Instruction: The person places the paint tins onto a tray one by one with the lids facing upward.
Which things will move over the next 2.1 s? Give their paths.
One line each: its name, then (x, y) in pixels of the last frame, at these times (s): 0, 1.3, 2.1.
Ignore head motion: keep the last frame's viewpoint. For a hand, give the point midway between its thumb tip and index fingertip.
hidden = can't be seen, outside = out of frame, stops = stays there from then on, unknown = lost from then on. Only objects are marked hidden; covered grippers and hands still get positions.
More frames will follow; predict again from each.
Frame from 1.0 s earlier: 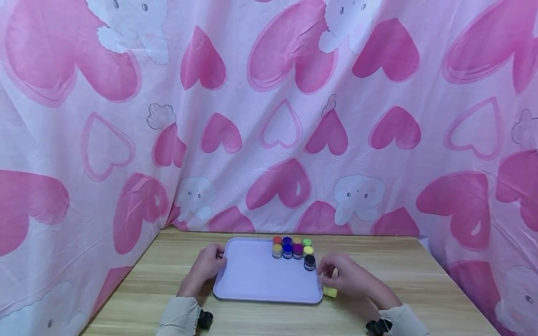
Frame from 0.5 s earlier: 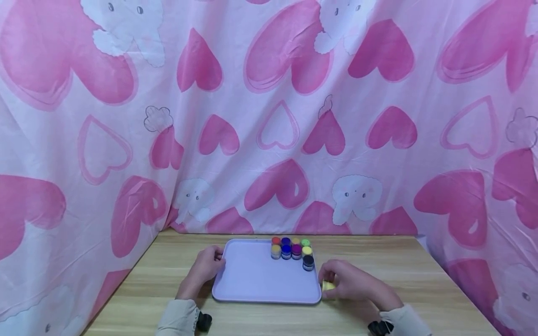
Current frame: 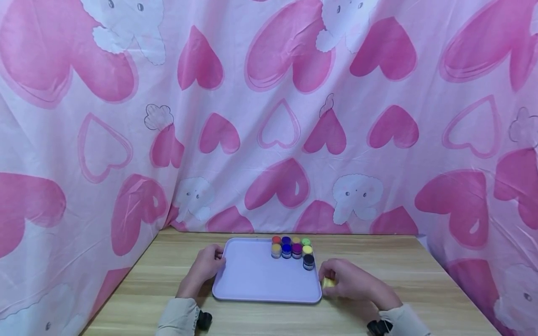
small paint tin with yellow lid: (329, 284) (313, 263) (298, 257)
right hand: (323, 291) (310, 264) (297, 261)

